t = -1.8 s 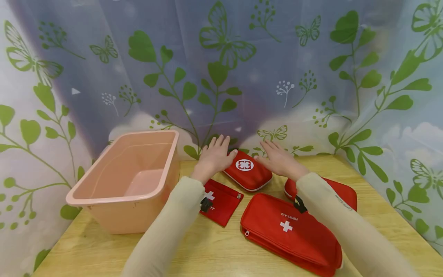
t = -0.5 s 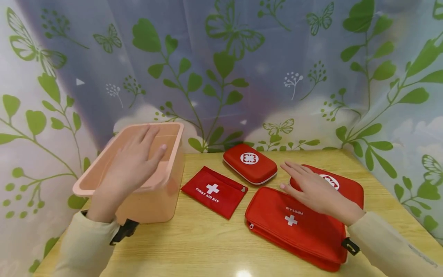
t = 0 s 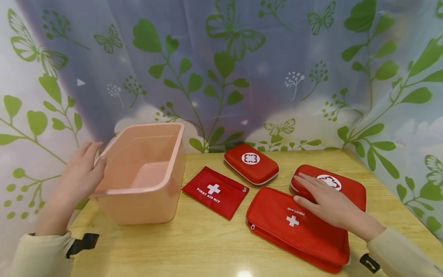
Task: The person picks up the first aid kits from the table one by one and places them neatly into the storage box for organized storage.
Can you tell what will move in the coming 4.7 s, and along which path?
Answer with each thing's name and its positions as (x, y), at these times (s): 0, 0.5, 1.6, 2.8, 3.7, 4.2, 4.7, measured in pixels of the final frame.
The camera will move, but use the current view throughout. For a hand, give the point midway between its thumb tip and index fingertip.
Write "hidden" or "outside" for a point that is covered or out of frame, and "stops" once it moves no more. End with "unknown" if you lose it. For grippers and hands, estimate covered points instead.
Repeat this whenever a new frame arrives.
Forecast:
large soft red first aid bag with white cross: (297, 228) (297, 228) (297, 228) (296, 234) (293, 221) (291, 210) (290, 196)
left hand: (112, 147) (104, 160) (100, 164) stops
right hand: (290, 186) (295, 191) (296, 207) (300, 217) (299, 199) (301, 188) (298, 181)

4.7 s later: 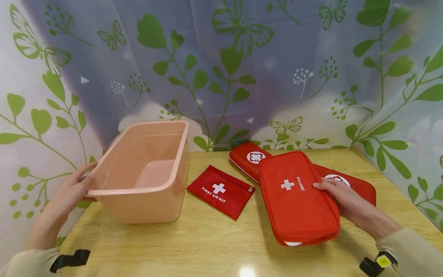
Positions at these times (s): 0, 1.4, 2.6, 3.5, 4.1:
large soft red first aid bag with white cross: (298, 196) (297, 174) hidden (282, 148) (275, 142)
right hand: (306, 181) (307, 163) unknown

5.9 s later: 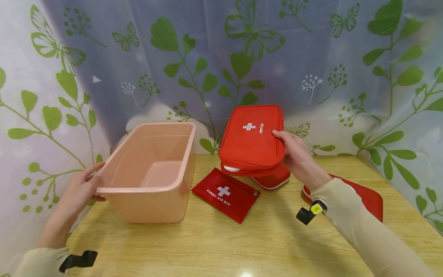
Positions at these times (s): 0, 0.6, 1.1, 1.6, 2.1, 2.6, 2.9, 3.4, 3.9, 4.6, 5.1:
large soft red first aid bag with white cross: (253, 139) (246, 139) (236, 137) (229, 136) (225, 136) (219, 134) (215, 134) (208, 133) (203, 133) (192, 134) (185, 135)
right hand: (269, 132) (262, 132) (253, 130) (247, 129) (242, 128) (237, 126) (233, 126) (226, 126) (222, 126) (212, 127) (204, 128)

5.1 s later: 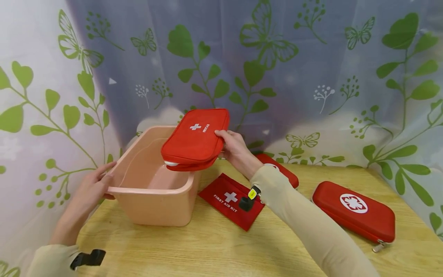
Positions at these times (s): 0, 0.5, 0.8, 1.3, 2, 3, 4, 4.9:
large soft red first aid bag with white cross: (197, 138) (188, 141) (182, 142) (175, 144) (170, 150) (175, 165) stops
right hand: (215, 132) (207, 133) (201, 134) (193, 135) (183, 137) (185, 139) (225, 148) (256, 153)

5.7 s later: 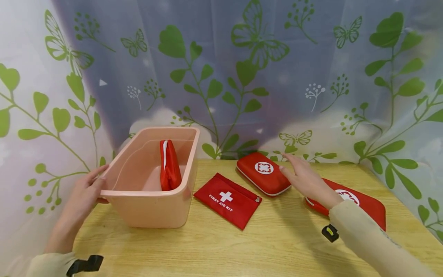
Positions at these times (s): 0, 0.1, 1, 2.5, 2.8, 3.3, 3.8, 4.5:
larger hard red first aid case with round logo: (346, 205) (346, 205) (346, 205) (345, 206) (346, 206) (349, 210) (341, 203) (331, 194)
right hand: (278, 159) (282, 160) (316, 169) (348, 194) (348, 195) (349, 199) unknown

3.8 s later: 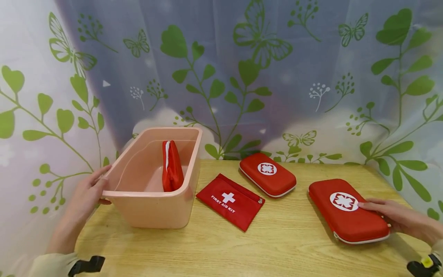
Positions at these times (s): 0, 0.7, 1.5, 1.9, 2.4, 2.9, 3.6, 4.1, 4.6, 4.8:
larger hard red first aid case with round logo: (347, 206) (336, 196) (318, 180) (310, 172) (299, 165) (288, 160) (271, 155) (262, 150) (252, 148) (248, 146)

